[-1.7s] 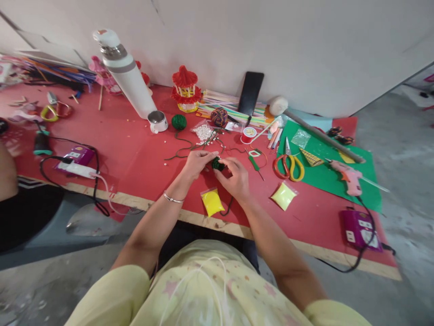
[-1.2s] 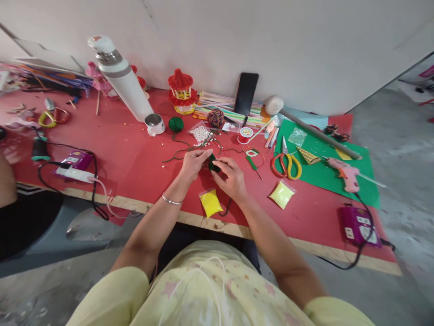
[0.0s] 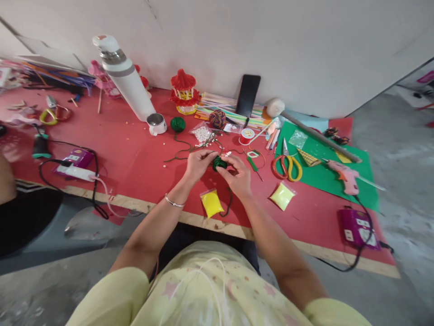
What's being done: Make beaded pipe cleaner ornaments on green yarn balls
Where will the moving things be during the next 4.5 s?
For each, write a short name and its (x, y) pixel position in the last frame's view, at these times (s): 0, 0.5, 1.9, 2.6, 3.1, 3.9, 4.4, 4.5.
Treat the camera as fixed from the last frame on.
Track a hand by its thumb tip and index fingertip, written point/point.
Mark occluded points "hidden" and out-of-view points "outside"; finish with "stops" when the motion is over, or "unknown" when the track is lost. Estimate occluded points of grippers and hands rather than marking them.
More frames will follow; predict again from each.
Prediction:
left hand: (219, 153)/(217, 156) (217, 151)/(218, 158) (226, 170)/(224, 159) (224, 170)/(223, 154) (221, 169)/(225, 158) (221, 164)/(221, 157) stops
right hand: (219, 167)/(221, 159) (219, 167)/(221, 158) (229, 164)/(225, 157) (234, 157)/(235, 153) (229, 164)/(229, 156) (226, 172)/(226, 157) (227, 168)/(229, 153) (227, 168)/(229, 152)

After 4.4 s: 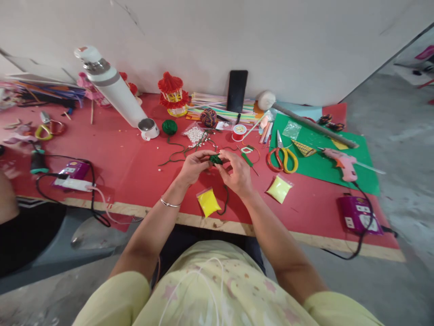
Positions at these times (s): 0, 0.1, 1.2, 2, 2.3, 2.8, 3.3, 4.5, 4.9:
left hand: (214, 163)/(215, 154) (214, 163)/(215, 155) (214, 165)/(213, 157) (215, 164)/(215, 154) (216, 165)/(217, 156) (218, 165)/(217, 158) (218, 167)/(218, 160) (202, 154)/(203, 153) (200, 160)/(198, 158)
right hand: (219, 167)/(219, 151) (219, 167)/(219, 151) (224, 156)/(225, 157) (227, 154)/(225, 156) (228, 154)/(225, 155) (227, 154)/(224, 156) (227, 154)/(223, 155) (221, 166)/(219, 157) (221, 167)/(218, 158)

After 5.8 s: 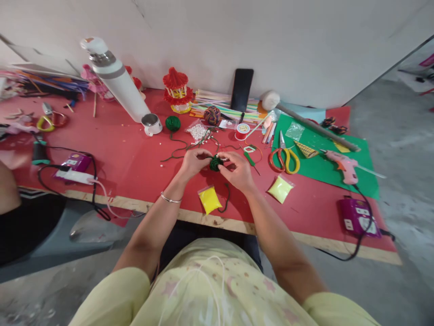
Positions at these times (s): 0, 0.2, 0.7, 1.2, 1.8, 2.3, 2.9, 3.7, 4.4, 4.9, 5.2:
green yarn ball with white bead loop: (215, 164) (214, 164) (214, 164) (214, 164) (216, 162) (218, 158) (217, 156) (221, 156) (205, 148) (202, 148) (207, 150)
small green pipe cleaner leaf: (209, 157) (210, 156) hidden hidden (220, 158) (222, 156) hidden hidden (215, 157) (217, 156) (219, 150)
left hand: (213, 160)/(213, 158) (214, 159)/(213, 156) (214, 159)/(212, 158) (216, 155)/(214, 155) (216, 154)/(213, 153) (218, 161)/(215, 153) (215, 161)/(217, 150) (218, 161)/(218, 149) (202, 149)/(197, 145) (199, 148)/(194, 145) (206, 150)/(202, 147)
right hand: (220, 166)/(217, 156) (220, 167)/(217, 156) (219, 167)/(216, 157) (219, 166)/(216, 157) (221, 163)/(220, 154) (223, 159)/(223, 151) (227, 160)/(223, 151) (222, 163)/(223, 151) (228, 156)/(226, 151) (216, 154)/(217, 153) (219, 149)/(220, 151)

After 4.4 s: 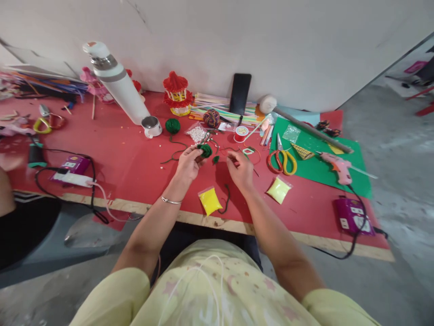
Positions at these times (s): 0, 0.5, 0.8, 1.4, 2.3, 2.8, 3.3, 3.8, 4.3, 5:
green yarn ball with white bead loop: (205, 150) (203, 150) (208, 152) (211, 153) (209, 153) (210, 153) (208, 151) (208, 152) (211, 153) (226, 151)
small green pipe cleaner leaf: (216, 159) (217, 158) (220, 153) (218, 151) (214, 152) (215, 151) (213, 151) (214, 152) (217, 154) (233, 153)
left hand: (203, 151)/(198, 148) (200, 150)/(195, 148) (207, 153)/(202, 149) (209, 153)/(204, 150) (207, 153)/(202, 149) (207, 152)/(202, 149) (206, 151)/(200, 149) (206, 152)/(201, 149) (207, 152)/(203, 149) (225, 152)/(218, 147)
right hand: (228, 159)/(227, 153) (217, 156)/(218, 156) (220, 151)/(221, 153) (221, 151)/(220, 150) (214, 156)/(217, 149) (217, 154)/(217, 151) (216, 157)/(219, 148) (217, 159)/(217, 149) (217, 161)/(216, 150) (230, 160)/(230, 149)

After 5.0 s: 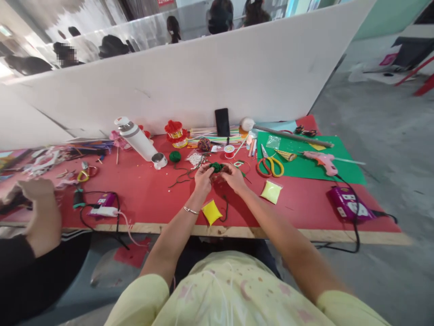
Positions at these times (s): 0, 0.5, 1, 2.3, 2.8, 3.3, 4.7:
green yarn ball with white bead loop: (216, 168) (216, 170) (216, 170) (215, 170) (215, 171) (207, 172) (207, 174)
small green pipe cleaner leaf: (222, 168) (222, 169) (221, 169) (221, 168) (218, 175) (214, 177) (214, 176)
pink hot glue gun: (323, 159) (323, 159) (323, 159) (323, 159) (285, 157) (241, 155) (229, 163)
left hand: (215, 168)/(210, 165) (215, 169)/(210, 166) (214, 168)/(210, 166) (213, 169)/(209, 167) (213, 173)/(211, 166) (205, 173)/(203, 168) (205, 174)/(203, 168)
right hand: (221, 174)/(220, 166) (222, 173)/(222, 165) (224, 172)/(223, 165) (324, 167)/(332, 165) unknown

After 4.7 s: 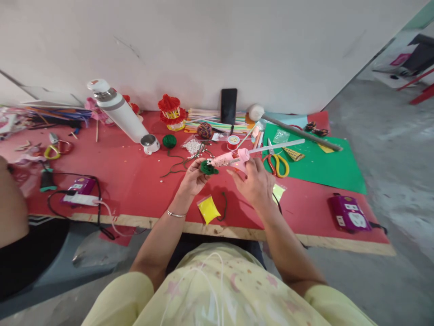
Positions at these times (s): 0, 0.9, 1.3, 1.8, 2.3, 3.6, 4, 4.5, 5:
green yarn ball with white bead loop: (206, 168) (205, 166) (212, 171) (219, 177) (220, 187) (213, 173) stops
pink hot glue gun: (235, 159) (238, 159) (243, 157) (244, 156) (246, 161) (235, 162) stops
left hand: (206, 169)/(202, 161) (204, 168)/(202, 161) (211, 177)/(214, 168) (220, 180)/(221, 176) (211, 174)/(213, 172) (215, 180)/(214, 170) stops
right hand: (231, 170)/(242, 158) (242, 169)/(247, 159) (241, 168)/(249, 160) (244, 166)/(251, 159) (250, 171)/(254, 164) (239, 170)/(245, 160) (241, 170)/(244, 161) (238, 171)/(245, 161) (238, 171)/(245, 161)

